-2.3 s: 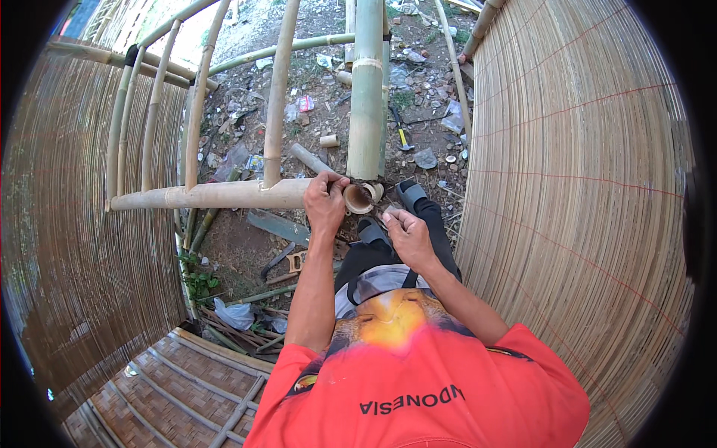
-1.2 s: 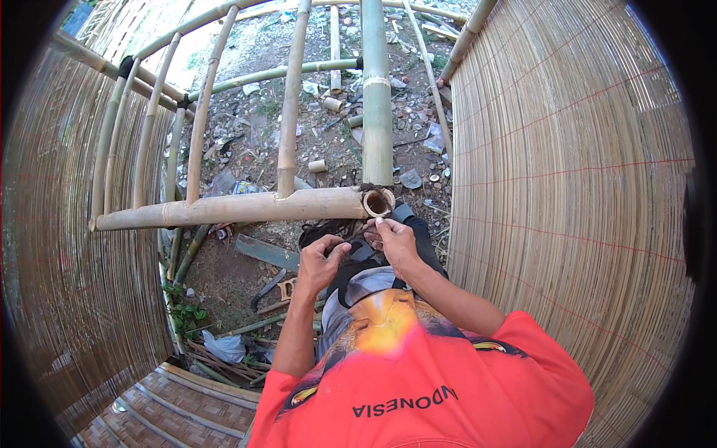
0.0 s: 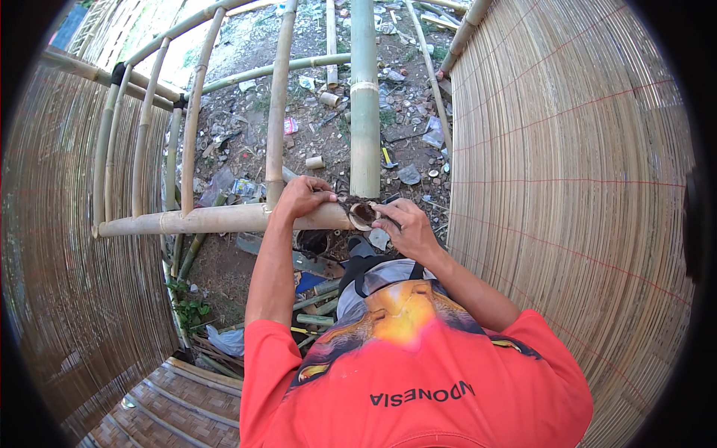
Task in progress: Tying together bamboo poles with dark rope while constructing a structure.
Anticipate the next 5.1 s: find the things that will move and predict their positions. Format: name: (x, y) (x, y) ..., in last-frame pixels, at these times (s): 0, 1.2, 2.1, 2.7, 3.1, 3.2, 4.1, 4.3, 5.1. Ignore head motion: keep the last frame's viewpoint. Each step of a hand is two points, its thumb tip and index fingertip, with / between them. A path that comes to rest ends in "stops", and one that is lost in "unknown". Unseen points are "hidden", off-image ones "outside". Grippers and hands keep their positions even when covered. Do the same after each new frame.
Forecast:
dark fibre rope: (347, 205) (297, 226) (306, 212) (176, 184) (303, 116) (333, 113) (355, 197) (359, 199) (355, 206)
left hand: (334, 199)/(329, 193) (293, 276)/(304, 274) (341, 244)/(336, 253) (226, 220)/(186, 202) (311, 121)/(277, 117) (316, 130)/(304, 112) (355, 192)/(360, 191) (362, 198)/(368, 195) (348, 225)/(348, 221)
right hand: (379, 224)/(377, 207) (357, 214)/(351, 201) (365, 218)/(351, 208) (349, 216)/(350, 209) (343, 219)/(343, 212) (349, 216)/(348, 207) (359, 217)/(345, 197) (359, 216)/(340, 187) (354, 218)/(353, 201)

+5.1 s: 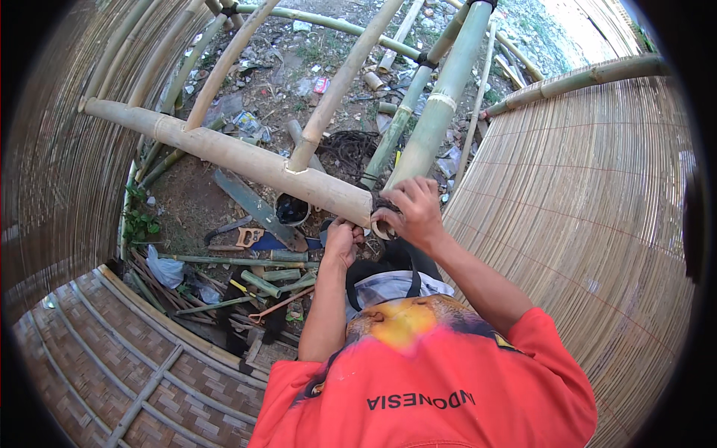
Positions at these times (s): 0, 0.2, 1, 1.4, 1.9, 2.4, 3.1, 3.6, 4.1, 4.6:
dark fibre rope: (379, 205) (377, 199) (375, 218) (377, 213) (377, 225) (384, 224) (389, 228) (397, 235) (379, 225) (389, 224)
left hand: (357, 216)/(359, 213) (356, 212)/(359, 208) (353, 198)/(358, 195) (357, 208)/(363, 201) (378, 238)/(367, 223) (368, 231)/(360, 222) (392, 240)/(384, 232) (387, 237)/(384, 233) (340, 226)/(339, 221) (366, 225)/(360, 215)
right hand: (379, 219)/(388, 203) (358, 273)/(370, 242) (366, 263)/(371, 259) (374, 253)/(374, 250) (400, 242)/(396, 234) (406, 231)/(410, 227) (404, 233)/(405, 230) (422, 247)/(423, 245) (420, 223)/(420, 219) (421, 221)/(420, 205)

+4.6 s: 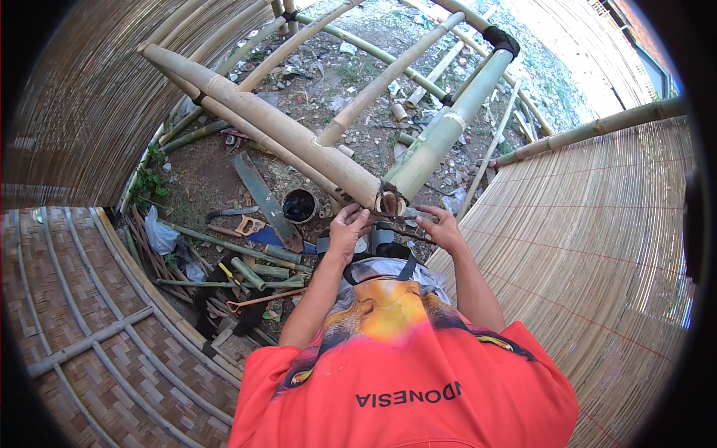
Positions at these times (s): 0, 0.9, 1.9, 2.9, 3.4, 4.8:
dark fibre rope: (388, 218) (383, 220) (390, 211) (388, 214) (386, 211) (406, 250)
left hand: (367, 212)/(363, 206) (365, 233)/(359, 225) (384, 226)/(384, 211) (364, 207)/(362, 199) (358, 207)/(356, 200) (329, 217)/(320, 214)
right hand: (416, 221)/(418, 209) (422, 234)/(425, 235) (412, 218)/(412, 217) (411, 222)/(410, 223) (413, 224)/(413, 224) (428, 231)/(437, 211)

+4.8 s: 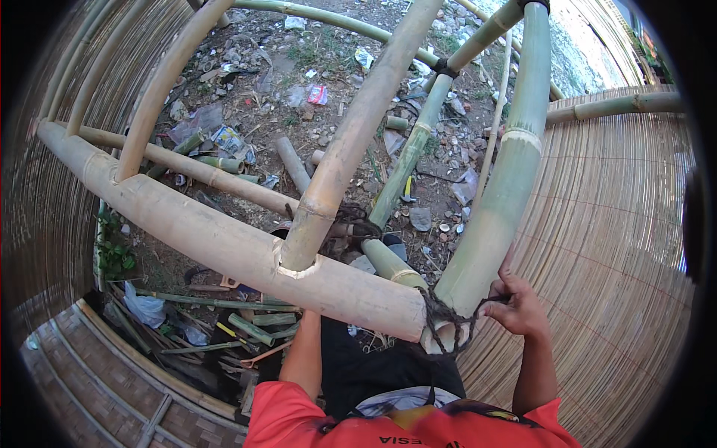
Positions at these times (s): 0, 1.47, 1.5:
dark fibre rope: (446, 319) (448, 340) (448, 339)
left hand: (327, 271)/(313, 265) (458, 377)/(444, 381) (452, 375)/(437, 377)
right hand: (483, 313)/(491, 277) (475, 316)/(482, 263) (474, 316)/(480, 272)

